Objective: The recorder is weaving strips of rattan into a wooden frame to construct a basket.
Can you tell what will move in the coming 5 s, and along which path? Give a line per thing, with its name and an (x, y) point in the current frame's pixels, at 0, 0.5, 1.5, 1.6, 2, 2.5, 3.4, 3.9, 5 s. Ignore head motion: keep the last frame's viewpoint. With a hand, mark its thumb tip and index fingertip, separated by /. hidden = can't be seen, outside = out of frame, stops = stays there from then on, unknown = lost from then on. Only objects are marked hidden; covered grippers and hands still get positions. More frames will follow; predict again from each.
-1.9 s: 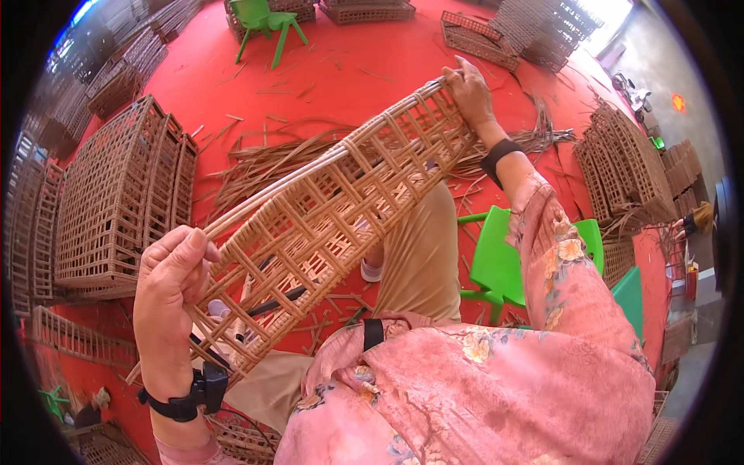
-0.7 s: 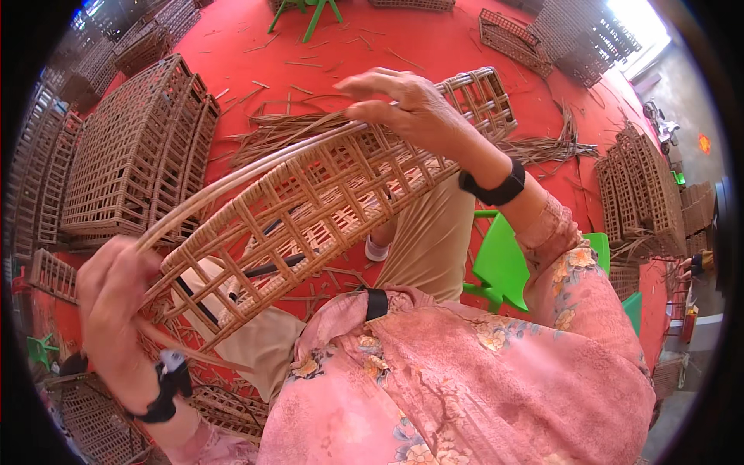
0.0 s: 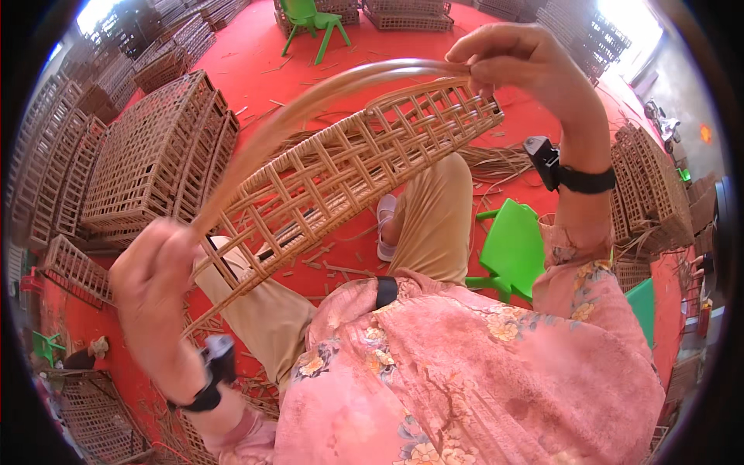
partly woven rattan basket: (343, 177) (343, 177) (352, 162) (350, 163) (345, 163) (344, 166) (335, 173) stops
long rattan strip: (308, 102) (426, 16) (389, 49) (387, 48) (397, 38) (399, 41) (388, 48) (378, 61) (381, 70)
left hand: (179, 231)/(187, 245) (412, 147)/(400, 159) (310, 151)/(302, 140) (311, 163)/(306, 159) (296, 176)/(289, 170) (293, 187)/(278, 166) (255, 201)/(251, 199) (243, 208)/(235, 208) (244, 206)/(233, 200)
right hand: (478, 67)/(451, 61) (427, 145)/(421, 135) (377, 130)/(380, 125) (384, 126)/(387, 119) (367, 134)/(371, 132) (363, 136)/(366, 133) (363, 142)/(365, 138) (357, 140)/(358, 129) (394, 128)/(380, 112)

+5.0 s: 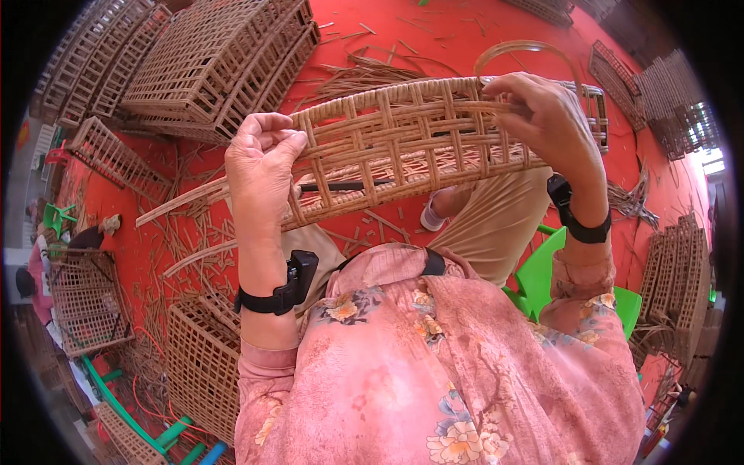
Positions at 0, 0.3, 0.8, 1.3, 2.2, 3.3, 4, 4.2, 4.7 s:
partly woven rattan basket: (424, 142) (425, 140) (425, 141) (430, 138) (433, 145) (415, 154) (391, 164) (386, 170) (375, 169)
long rattan strip: (517, 45) (519, 46) (337, 123) (293, 145) (266, 160) (333, 110) (277, 153) (277, 146) (278, 129)
left hand: (302, 134)/(290, 123) (299, 133)/(290, 126) (151, 176)/(147, 181) (118, 214)/(112, 212) (389, 103)/(395, 80) (332, 125)/(340, 100) (253, 174)/(240, 170) (256, 166)/(239, 165) (245, 129)/(230, 159)
right hand: (505, 114)/(496, 88) (505, 113)/(495, 92) (501, 86)/(490, 61) (457, 102)/(444, 77) (423, 109)/(412, 86) (366, 115)/(360, 97) (332, 129)/(320, 109) (335, 128)/(323, 110) (331, 128)/(317, 115)

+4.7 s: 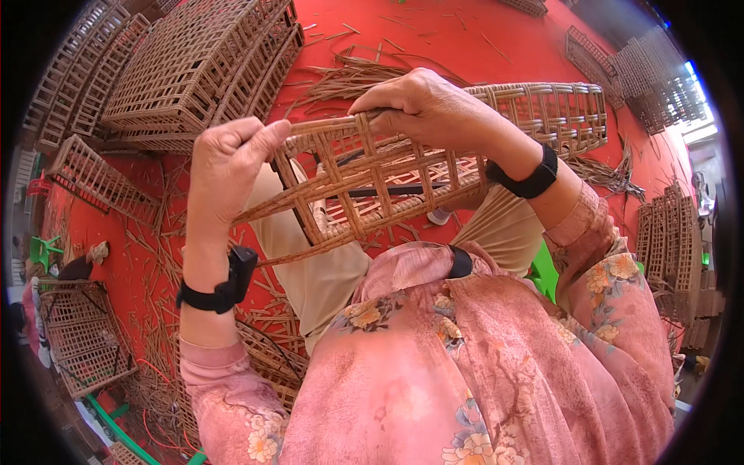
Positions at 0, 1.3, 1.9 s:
partly woven rattan basket: (430, 165) (462, 152) (438, 186)
long rattan strip: (320, 124) (457, 136) (337, 155)
left hand: (283, 124)/(263, 159) (452, 191)/(431, 126) (312, 183)/(281, 171)
right hand: (378, 124)/(359, 110) (489, 68)/(475, 80) (367, 144)/(398, 142)

